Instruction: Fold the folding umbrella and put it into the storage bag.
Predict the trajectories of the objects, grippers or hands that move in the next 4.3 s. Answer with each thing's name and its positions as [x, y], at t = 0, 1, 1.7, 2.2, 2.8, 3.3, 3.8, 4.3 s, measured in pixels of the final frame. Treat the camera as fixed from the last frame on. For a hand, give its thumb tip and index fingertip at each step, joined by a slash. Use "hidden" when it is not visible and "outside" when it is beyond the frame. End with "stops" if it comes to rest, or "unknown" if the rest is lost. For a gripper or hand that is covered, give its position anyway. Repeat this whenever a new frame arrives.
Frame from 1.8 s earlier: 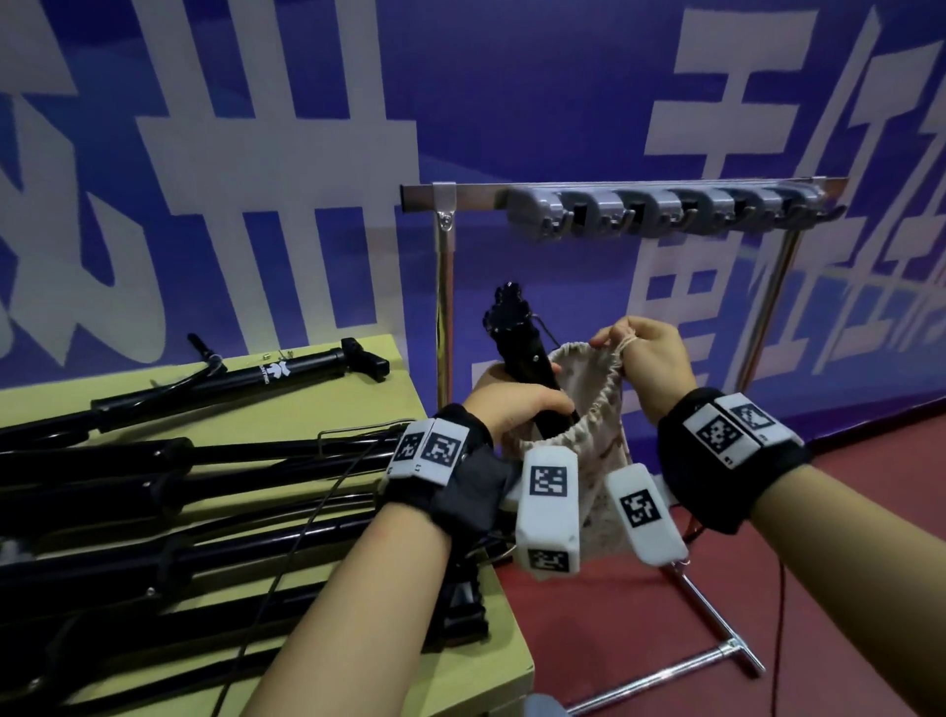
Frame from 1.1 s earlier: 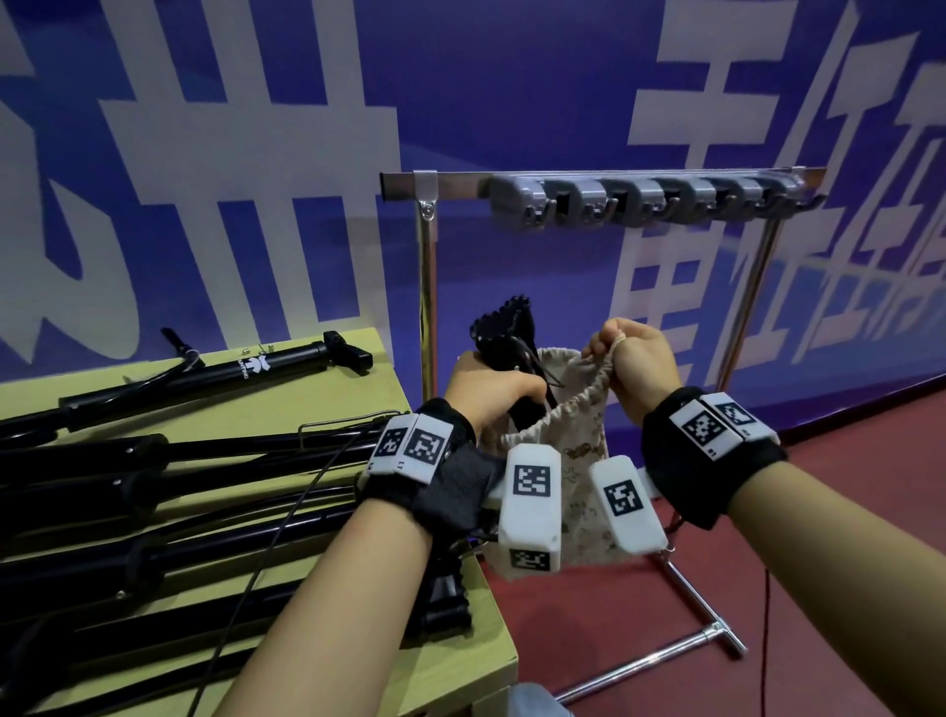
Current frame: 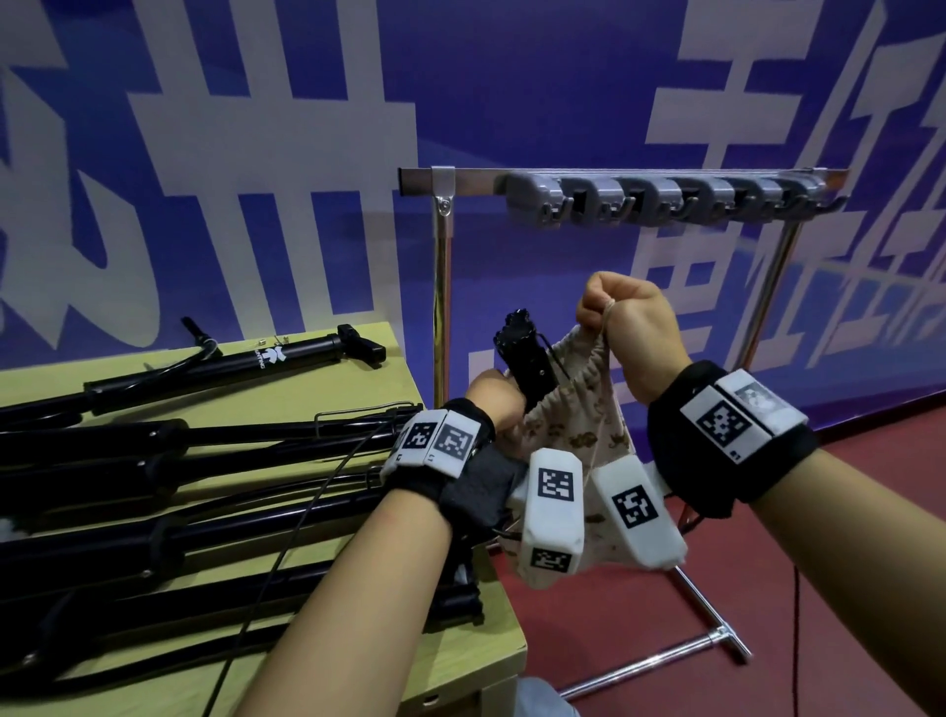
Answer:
black hand pump: [529, 367] [607, 423] [557, 422] [575, 442] [547, 428] [579, 479] [582, 487] [552, 447]
beige patterned drawstring bag: [584, 451] [591, 491] [621, 514] [624, 513] [603, 516] [568, 541] [580, 547] [581, 531]
left hand: [508, 399]/[512, 404] [512, 390]/[528, 375] [497, 392]/[510, 376] [505, 405]/[525, 383] [524, 358]/[523, 333] [541, 344]/[539, 312] [529, 364]/[535, 329] [538, 395]/[543, 352]
right hand: [611, 332]/[604, 310] [616, 333]/[601, 348] [641, 313]/[625, 327] [639, 308]/[619, 321] [580, 351]/[578, 365] [515, 413]/[534, 422] [550, 392]/[558, 414] [555, 390]/[553, 399]

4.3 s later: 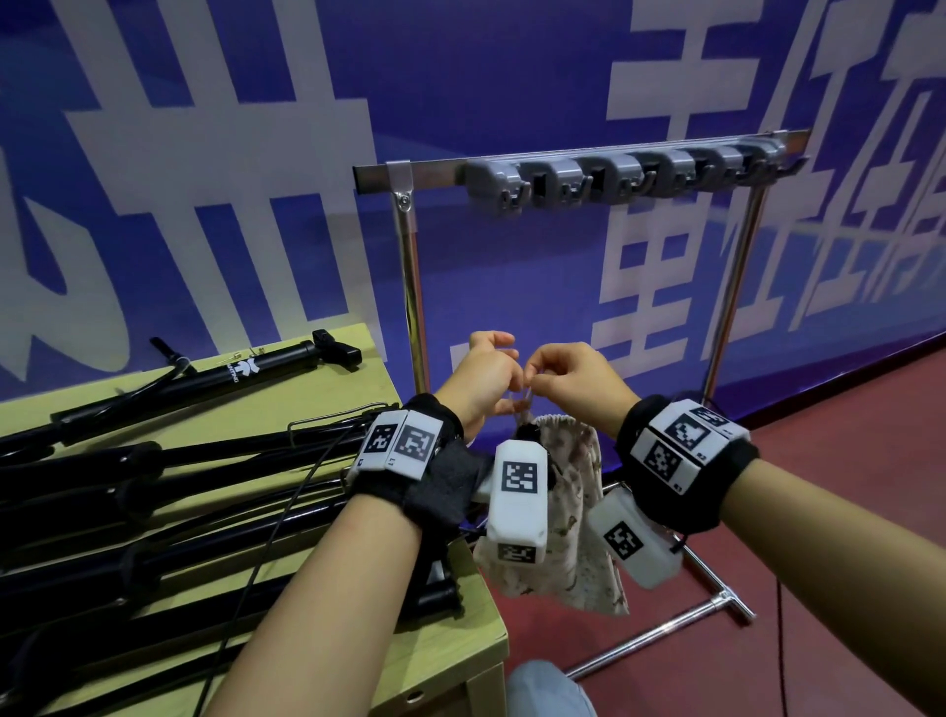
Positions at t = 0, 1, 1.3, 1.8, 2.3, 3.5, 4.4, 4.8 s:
black hand pump: [529, 435] [607, 403] [566, 405] [528, 412] [562, 407] [534, 416] [499, 426] [522, 413]
beige patterned drawstring bag: [563, 514] [570, 469] [588, 501] [578, 490] [559, 491] [546, 476] [528, 572] [556, 497]
left hand: [510, 385]/[513, 341] [495, 339]/[496, 312] [500, 351]/[509, 335] [488, 439]/[480, 448] [512, 357]/[528, 349] [514, 339]/[513, 312] [526, 370]/[527, 382] [553, 338]/[551, 348]
right hand: [528, 378]/[526, 387] [638, 362]/[621, 358] [613, 311]/[620, 350] [613, 303]/[609, 331] [579, 339]/[585, 366] [554, 323]/[555, 337] [532, 333]/[528, 322] [540, 342]/[550, 361]

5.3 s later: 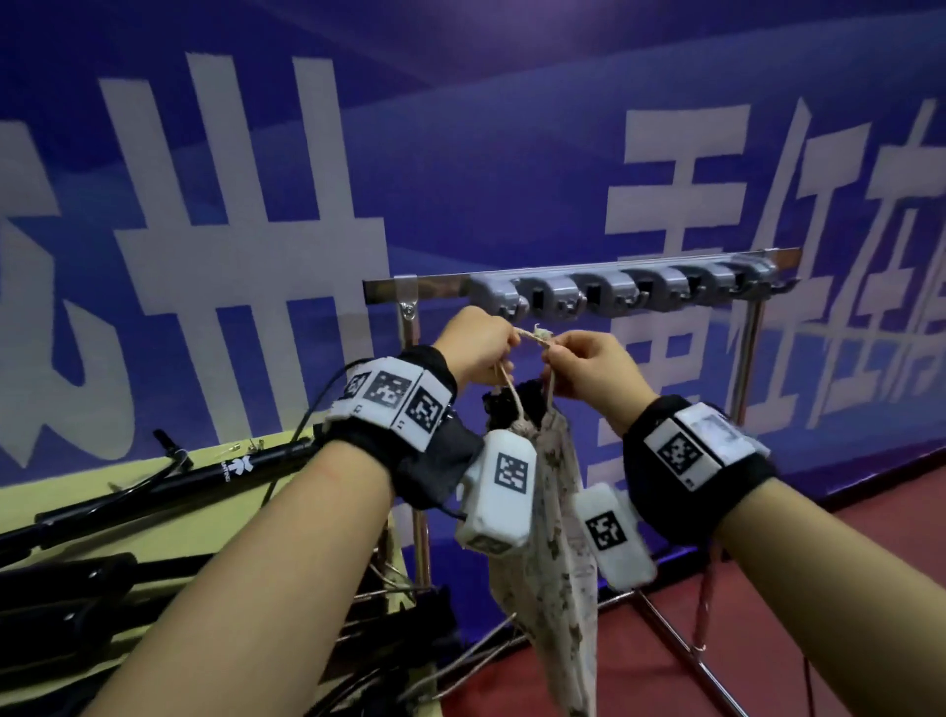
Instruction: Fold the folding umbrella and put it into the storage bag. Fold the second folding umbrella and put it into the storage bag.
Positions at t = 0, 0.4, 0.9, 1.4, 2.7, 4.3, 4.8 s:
black hand pump: [517, 405] [507, 350] [496, 392] stops
beige patterned drawstring bag: [553, 554] [580, 483] [343, 546] stops
black hand pump: [96, 577] [96, 577] [96, 577] [96, 577] [29, 610] [29, 437] [63, 463]
left hand: [507, 338]/[519, 344] [492, 284]/[508, 297] [461, 341]/[484, 335] [374, 355]/[396, 354] [86, 552]/[110, 574] outside/[41, 519] unknown
right hand: [550, 352]/[543, 364] [539, 292]/[529, 303] [547, 348]/[530, 345] [466, 348]/[453, 353] [262, 556]/[273, 530] [235, 348]/[240, 347] [256, 387]/[258, 384]

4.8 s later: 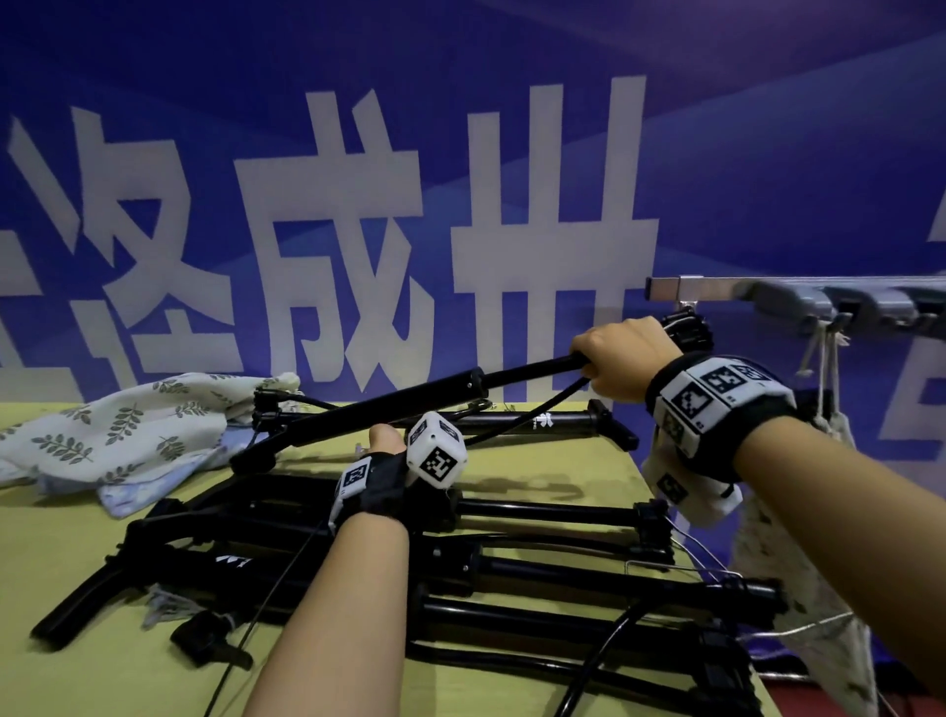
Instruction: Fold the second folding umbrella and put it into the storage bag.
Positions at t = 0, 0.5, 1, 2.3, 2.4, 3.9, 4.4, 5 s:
black hand pump: [443, 392] [430, 397] [372, 392] [437, 416] [436, 422] [437, 436] [443, 428] [449, 428]
right hand: [581, 359]/[576, 357] [556, 381]/[552, 380] [528, 412]/[520, 410] [648, 404]/[662, 387] [658, 410]/[677, 397] [662, 449]/[711, 432] [645, 446]/[693, 426] [642, 446]/[690, 436]

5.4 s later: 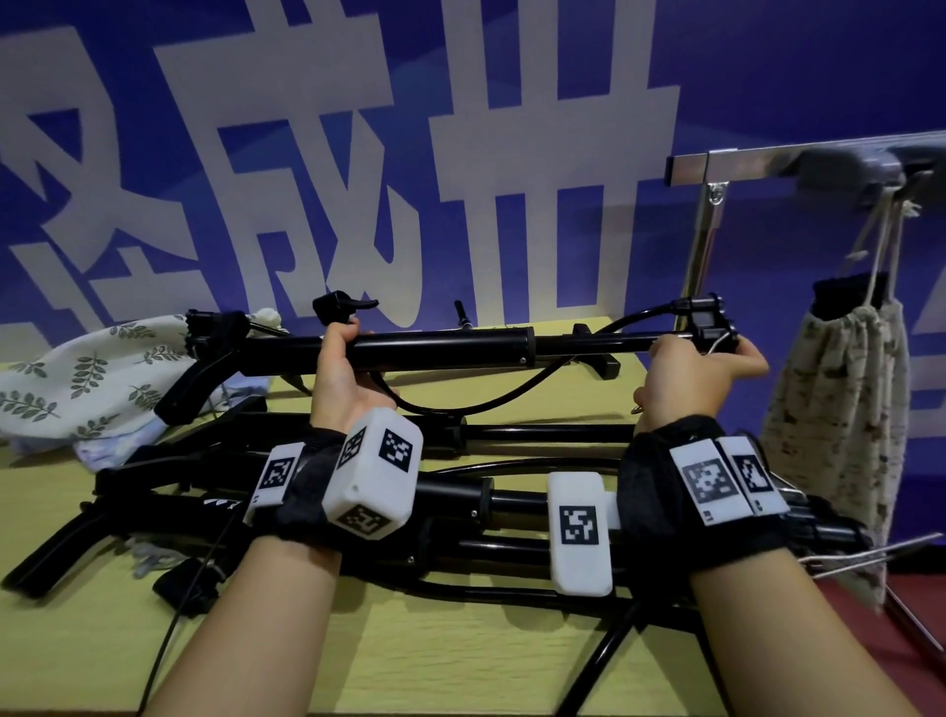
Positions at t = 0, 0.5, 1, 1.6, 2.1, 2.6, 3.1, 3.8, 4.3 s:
black hand pump: [446, 349] [450, 344] [446, 347] [444, 347] [449, 350] [449, 340] [484, 344] [483, 333] [561, 248]
left hand: [363, 319]/[361, 321] [379, 319]/[384, 324] [379, 322]/[380, 329] [403, 321]/[409, 329] [420, 326]/[426, 337] [405, 318]/[411, 324] [382, 315]/[391, 326] [377, 309]/[401, 316] [382, 314]/[399, 317]
right hand: [663, 355]/[715, 335] [638, 357]/[685, 333] [633, 368]/[668, 341] [610, 368]/[636, 342] [590, 376]/[616, 352] [594, 361]/[617, 333] [589, 349]/[651, 309] [472, 342]/[468, 316] [541, 271]/[556, 241]

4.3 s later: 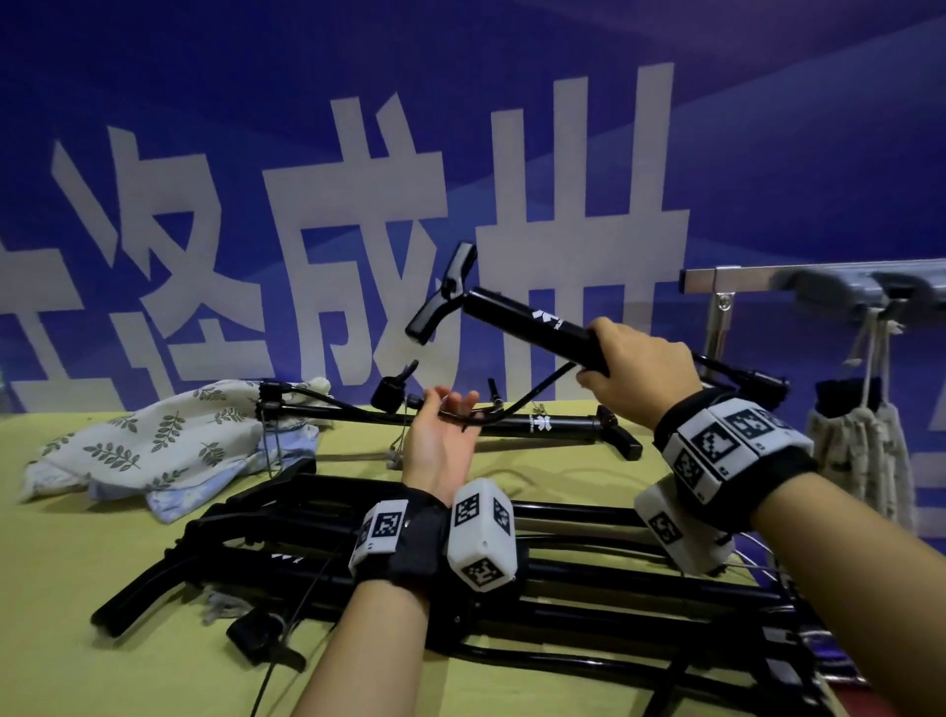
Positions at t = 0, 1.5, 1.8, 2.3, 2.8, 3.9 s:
black hand pump: [591, 347] [616, 397] [613, 399] [610, 406] [612, 395] [565, 460]
left hand: [434, 393]/[451, 397] [438, 395]/[407, 351] [442, 388]/[409, 364] [448, 389]/[415, 368] [435, 359]/[460, 371] [461, 428]/[460, 442]
right hand: [574, 365]/[587, 340] [620, 415]/[603, 374] [615, 415]/[598, 375] [605, 420]/[588, 382] [608, 420]/[595, 379] [569, 367]/[576, 375]

